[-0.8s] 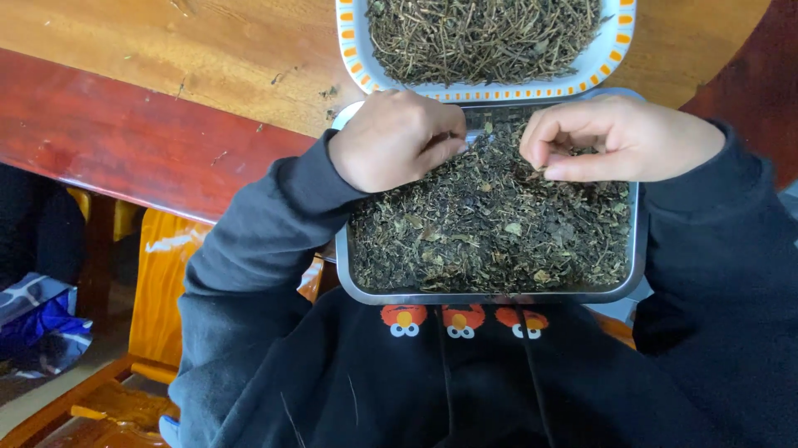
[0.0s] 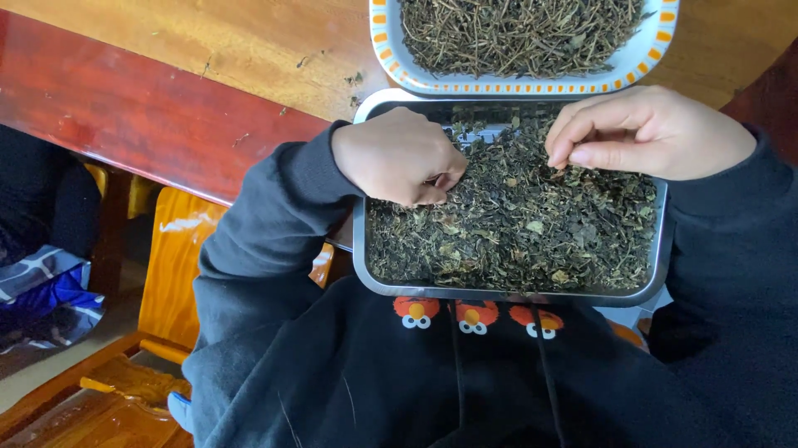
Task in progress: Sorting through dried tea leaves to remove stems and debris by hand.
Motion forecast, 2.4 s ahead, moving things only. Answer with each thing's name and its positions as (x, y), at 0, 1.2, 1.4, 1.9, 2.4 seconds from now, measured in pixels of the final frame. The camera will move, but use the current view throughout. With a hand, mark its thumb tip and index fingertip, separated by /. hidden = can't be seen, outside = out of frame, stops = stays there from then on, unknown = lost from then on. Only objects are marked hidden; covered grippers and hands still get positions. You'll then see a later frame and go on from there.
left hand: (441, 196)/(434, 191) (468, 169)/(461, 177) (471, 159)/(458, 172) (478, 133)/(455, 154) (477, 158)/(473, 160)

